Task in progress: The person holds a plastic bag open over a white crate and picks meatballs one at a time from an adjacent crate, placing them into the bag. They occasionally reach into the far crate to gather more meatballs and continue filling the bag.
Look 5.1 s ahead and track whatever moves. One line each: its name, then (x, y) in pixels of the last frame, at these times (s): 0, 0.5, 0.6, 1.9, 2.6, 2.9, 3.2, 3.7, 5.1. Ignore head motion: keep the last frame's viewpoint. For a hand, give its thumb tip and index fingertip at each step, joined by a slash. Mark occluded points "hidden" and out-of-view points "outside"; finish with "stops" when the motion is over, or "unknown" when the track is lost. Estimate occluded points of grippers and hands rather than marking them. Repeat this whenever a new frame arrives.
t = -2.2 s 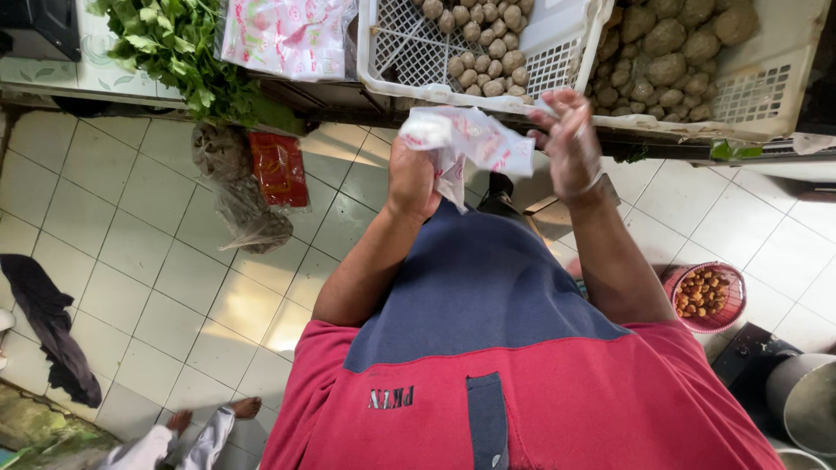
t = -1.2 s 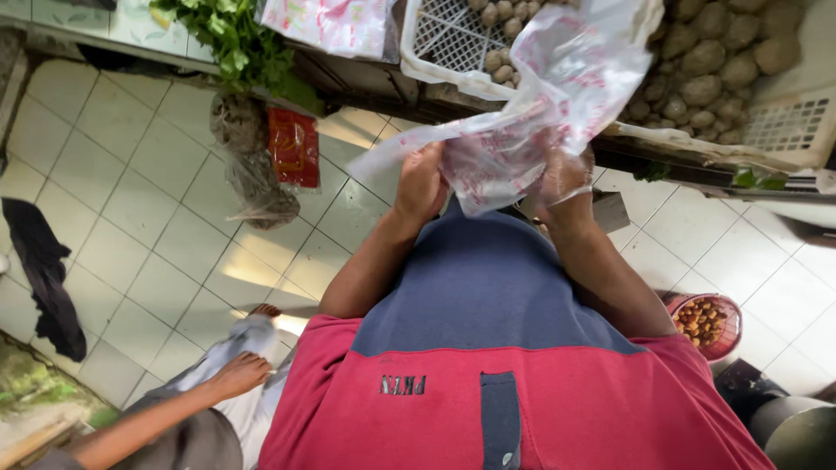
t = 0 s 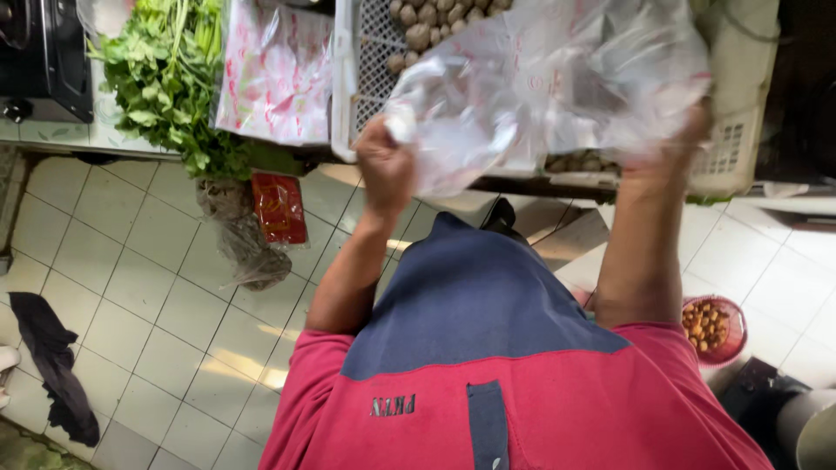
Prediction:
clear plastic bag with pink print: (614, 78) (717, 34) (673, 71) (554, 118) (539, 112) (464, 69) (445, 89) (452, 115) (436, 46)
clear plastic bag with pink print: (464, 104) (299, 116) (263, 125) hidden hidden hidden hidden hidden hidden
left hand: (412, 132)/(405, 139) (247, 116)/(244, 129) (210, 128)/(210, 132) (427, 169)/(427, 169) (366, 172)/(363, 165) (477, 116)/(452, 70) (485, 91)/(478, 78) (488, 106)/(483, 126) (446, 106)/(455, 88)
right hand: (678, 73)/(675, 60) outside/(827, 23) (821, 40)/(798, 33) (629, 106)/(610, 98) (593, 90)/(594, 87) (520, 50)/(522, 46) (490, 96)/(512, 82) (503, 115)/(517, 97) (483, 143)/(481, 131)

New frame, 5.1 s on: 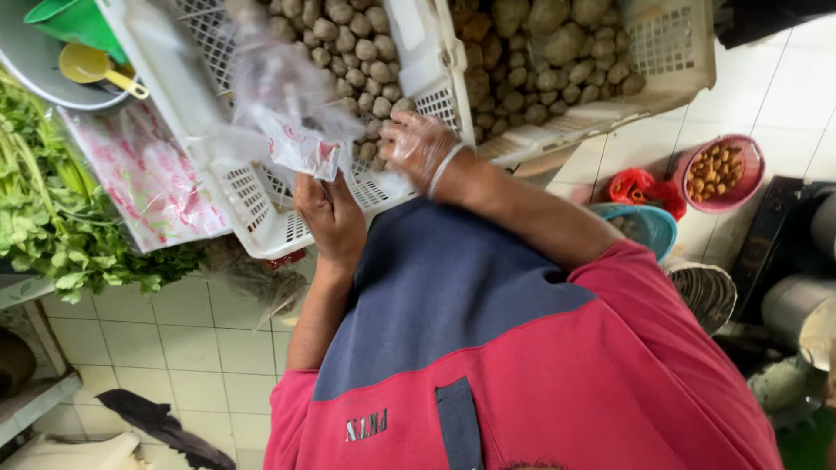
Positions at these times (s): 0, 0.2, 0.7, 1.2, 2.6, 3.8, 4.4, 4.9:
clear plastic bag with pink print: (287, 111) (278, 105) (290, 100) (313, 132) (356, 132) (362, 129) (358, 124) (365, 126)
left hand: (333, 165)/(331, 141) (333, 160)/(320, 131) (342, 151)/(316, 119) (408, 179)/(402, 136) (361, 170)/(305, 136) (367, 180)/(319, 136) (368, 179)/(302, 140) (365, 185)/(294, 154)
right hand: (391, 170)/(384, 161) (476, 98)/(476, 96) (535, 76)/(517, 73) (330, 133)/(312, 129) (507, 103)/(486, 63) (555, 69)/(542, 58) (515, 86)/(492, 70) (557, 66)/(550, 61)

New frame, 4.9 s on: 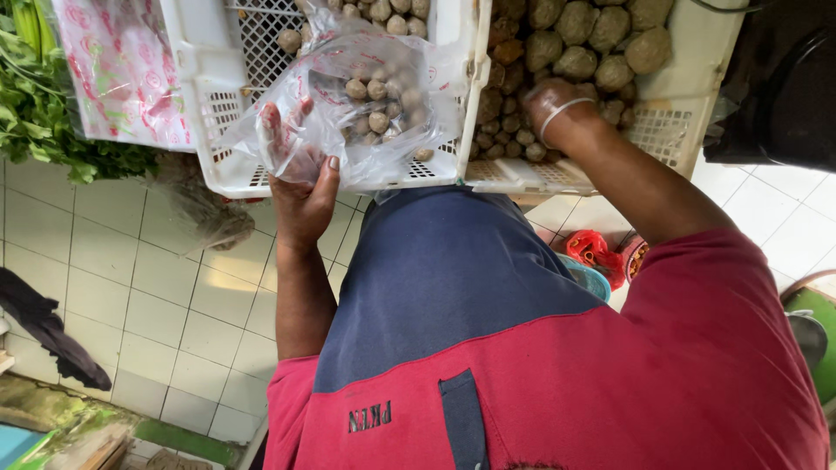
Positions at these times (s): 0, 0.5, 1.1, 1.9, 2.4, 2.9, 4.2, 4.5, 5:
clear plastic bag with pink print: (350, 111) (350, 112) (340, 118) (331, 119) (340, 120) stops
left hand: (332, 165)/(270, 110) (331, 165)/(264, 116) (342, 159)/(309, 106) (342, 165)/(303, 110) (336, 164)/(290, 107) (339, 161)/(282, 105) (343, 164)/(307, 116) (343, 161)/(312, 112) (344, 165)/(295, 110)
right hand: (548, 122)/(544, 114) (547, 98)/(540, 86) (490, 97)/(479, 70) (485, 103)/(484, 79) (515, 116)/(519, 99) (502, 102)/(492, 86) (518, 133)/(493, 124) (519, 129)/(509, 107) (524, 104)/(513, 88)

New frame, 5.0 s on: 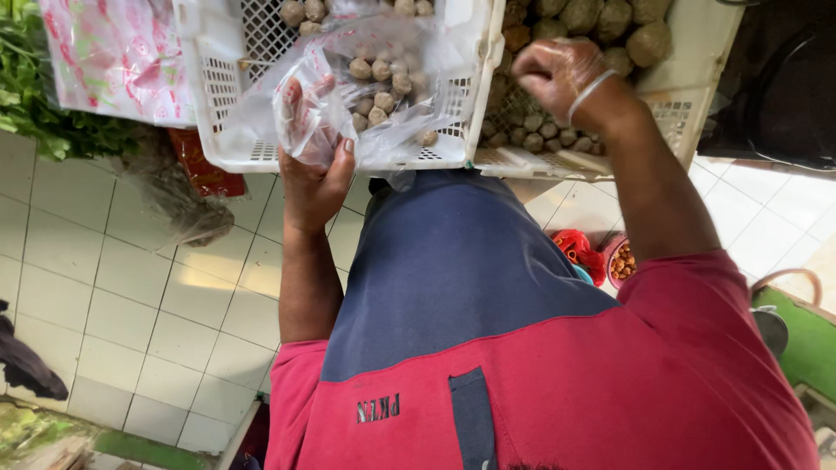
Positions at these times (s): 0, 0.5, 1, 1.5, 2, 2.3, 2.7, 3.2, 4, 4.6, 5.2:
left hand: (348, 143)/(301, 83) (343, 143)/(301, 91) (342, 142)/(292, 85) (354, 135)/(317, 78) (353, 137)/(310, 82) (354, 136)/(313, 81) (352, 137)/(320, 86) (351, 132)/(304, 77) (355, 139)/(316, 85) (354, 141)/(320, 87) (353, 134)/(319, 76)
right hand: (525, 92)/(514, 77) (513, 130)/(503, 113) (503, 134)/(486, 120) (491, 127)/(478, 110) (511, 133)/(496, 117) (491, 142)/(475, 106) (489, 143)/(473, 134) (503, 127)/(504, 125) (521, 141)/(519, 136) (533, 120)/(517, 108) (515, 134)/(509, 119)

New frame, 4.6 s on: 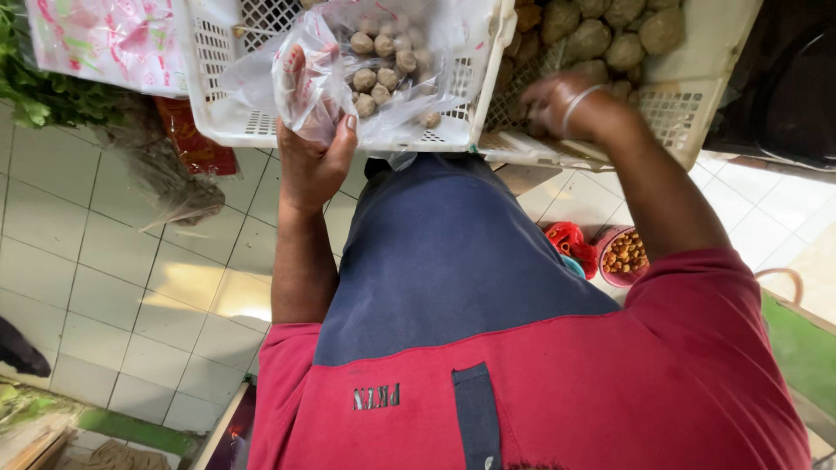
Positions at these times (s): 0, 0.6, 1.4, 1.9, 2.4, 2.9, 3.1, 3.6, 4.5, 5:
clear plastic bag with pink print: (359, 76) (358, 66) (364, 61) (362, 67) (360, 59) (360, 68) (362, 69) (364, 63) (359, 67) (356, 74)
left hand: (349, 120)/(314, 59) (348, 112)/(312, 46) (349, 115)/(302, 50) (351, 117)/(304, 52) (347, 117)/(309, 53) (345, 123)/(319, 74) (345, 125)/(304, 67) (344, 120)/(300, 59) (340, 125)/(281, 66) (340, 126)/(281, 64)
right hand: (537, 108)/(520, 94) (518, 120)/(512, 105) (527, 130)/(524, 126) (524, 62)/(518, 49) (542, 112)/(533, 97) (550, 76)/(545, 57) (567, 126)/(551, 121) (516, 118)/(505, 90) (545, 106)/(544, 97) (517, 113)/(505, 102)

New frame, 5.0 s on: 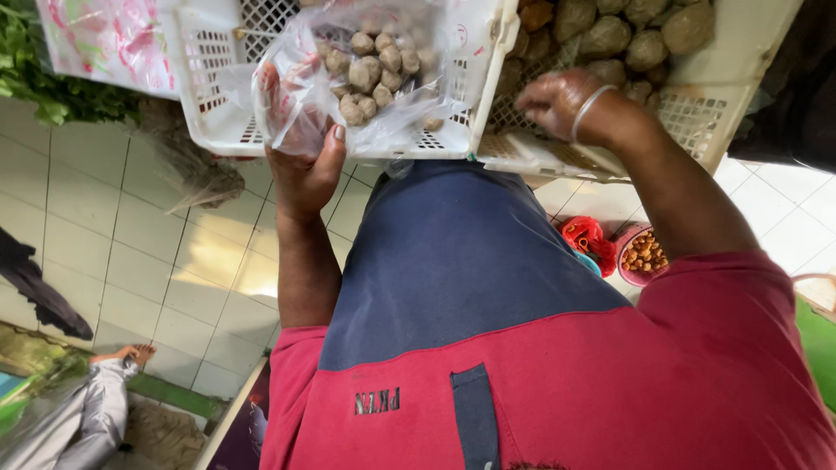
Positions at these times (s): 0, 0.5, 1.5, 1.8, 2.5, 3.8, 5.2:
left hand: (335, 132)/(274, 73) (342, 124)/(287, 61) (336, 132)/(285, 69) (336, 134)/(280, 71) (338, 128)/(291, 66) (342, 123)/(291, 59) (336, 129)/(288, 66)
right hand: (520, 117)/(508, 104) (502, 119)/(496, 113) (566, 136)/(559, 119) (510, 126)/(504, 62) (555, 140)/(555, 136) (546, 118)/(539, 102) (495, 129)/(480, 85)

